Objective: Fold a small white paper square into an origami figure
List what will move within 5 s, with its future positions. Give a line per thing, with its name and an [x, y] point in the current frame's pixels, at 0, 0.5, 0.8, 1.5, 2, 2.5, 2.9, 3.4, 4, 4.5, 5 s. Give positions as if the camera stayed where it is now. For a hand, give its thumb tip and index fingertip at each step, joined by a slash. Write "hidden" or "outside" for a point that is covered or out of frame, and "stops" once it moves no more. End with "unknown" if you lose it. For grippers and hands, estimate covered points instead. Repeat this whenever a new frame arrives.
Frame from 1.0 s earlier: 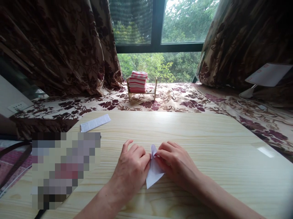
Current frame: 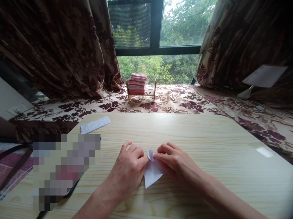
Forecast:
small white folded origami paper: [152, 170] [153, 169] [153, 169] [155, 166] [157, 169] [157, 171] [157, 169] [155, 169] [154, 171] [152, 171] [157, 165]
left hand: [146, 160]/[147, 167] [144, 159]/[147, 166] [142, 160]/[147, 166] [154, 166]/[151, 166] [152, 158]/[151, 165] [152, 156]/[151, 163] [151, 158]/[150, 164] [150, 162]/[154, 165] [149, 163]/[152, 159] [137, 163]/[143, 164] [151, 161]/[156, 163]
right hand: [160, 161]/[153, 163] [167, 161]/[151, 161] [168, 162]/[152, 162] [168, 162]/[154, 162] [167, 168]/[158, 165] [163, 163]/[158, 159] [172, 160]/[160, 165] [160, 154]/[152, 155] [157, 157]/[154, 163] [159, 158]/[155, 164] [162, 154]/[156, 154]

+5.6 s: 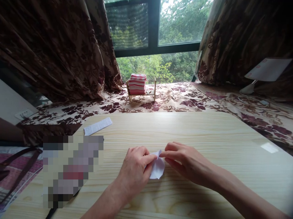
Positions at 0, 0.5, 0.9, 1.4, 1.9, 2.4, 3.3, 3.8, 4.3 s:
small white folded origami paper: [157, 166] [152, 163] [155, 166] stops
left hand: [151, 161]/[159, 162] [144, 154]/[150, 155] [150, 161]/[158, 159] [149, 160]/[155, 162] [149, 161]/[156, 161] [150, 161]/[156, 161] [150, 161]/[154, 164] [149, 163]/[155, 163] [150, 162]/[156, 163]
right hand: [168, 159]/[161, 163] [170, 159]/[164, 166] [170, 159]/[163, 165] [168, 159]/[154, 157] [168, 159]/[157, 160] [165, 160]/[158, 160] [163, 157]/[155, 155] [160, 155]/[156, 157] [161, 153]/[157, 155]

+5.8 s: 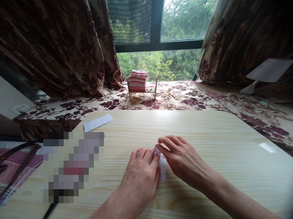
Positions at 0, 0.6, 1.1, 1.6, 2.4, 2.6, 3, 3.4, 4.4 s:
left hand: [157, 168]/[163, 155] [158, 167]/[162, 155] [158, 168]/[162, 156] [157, 167]/[160, 157] [158, 167]/[161, 158] [158, 167]/[162, 159] [157, 166]/[161, 157] [158, 166]/[161, 157] [154, 166]/[160, 161]
right hand: [162, 152]/[156, 150] [164, 154]/[156, 154] [166, 150]/[158, 146] [162, 152]/[157, 152] [162, 155]/[156, 154] [163, 156]/[157, 156] stops

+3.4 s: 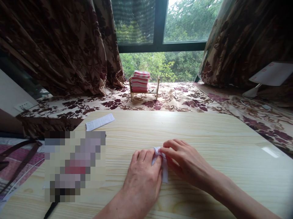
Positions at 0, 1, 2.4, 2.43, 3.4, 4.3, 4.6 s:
left hand: [160, 168]/[163, 159] [157, 168]/[162, 162] [151, 155]/[158, 151] [151, 155]/[158, 151] [160, 147]/[158, 151] [163, 148]/[162, 149] [163, 148]/[163, 150]
right hand: [168, 158]/[161, 157] [165, 157]/[161, 156] [167, 152]/[165, 152] [167, 153]/[165, 151] [167, 153]/[168, 153] [174, 160]/[177, 160] [174, 160]/[177, 160]

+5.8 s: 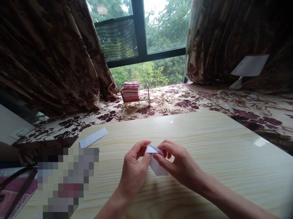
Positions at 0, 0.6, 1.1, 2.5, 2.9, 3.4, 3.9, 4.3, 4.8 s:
small white folded origami paper: [156, 160] [159, 154] [159, 159] [162, 161] [158, 163] [152, 162] [153, 161] [153, 164] [156, 167]
left hand: [151, 152]/[151, 143] [155, 152]/[148, 144] [153, 149]/[156, 149] [154, 155]/[163, 150] [153, 154]/[156, 155] [152, 156]/[157, 154] [153, 160]/[158, 162] [154, 152]/[154, 156] [158, 157]/[161, 155]
right hand: [156, 154]/[159, 159] [160, 146]/[160, 153] [159, 149]/[160, 155] [159, 151]/[159, 156] [158, 153]/[159, 159] [155, 162]/[156, 163] [160, 154]/[158, 160] [160, 151]/[160, 152] [161, 154]/[158, 154]

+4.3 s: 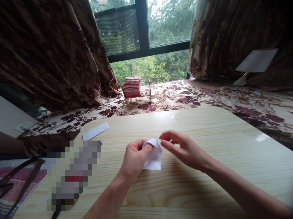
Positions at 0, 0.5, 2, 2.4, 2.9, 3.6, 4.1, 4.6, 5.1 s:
small white folded origami paper: [154, 155] [157, 157] [157, 156] [159, 156] [162, 153] [163, 156] [163, 152] stops
left hand: [155, 143]/[155, 148] [159, 148]/[162, 146] [152, 141]/[161, 143] [153, 142]/[154, 136] [153, 144]/[154, 143] [154, 145]/[155, 145] [152, 146]/[155, 146] [149, 147]/[152, 149] [149, 147]/[153, 149]
right hand: [161, 143]/[161, 144] [163, 146]/[159, 145] [160, 145]/[155, 142] [162, 147]/[156, 146] [161, 146]/[160, 146] [160, 145]/[160, 145] [160, 148]/[160, 151] stops

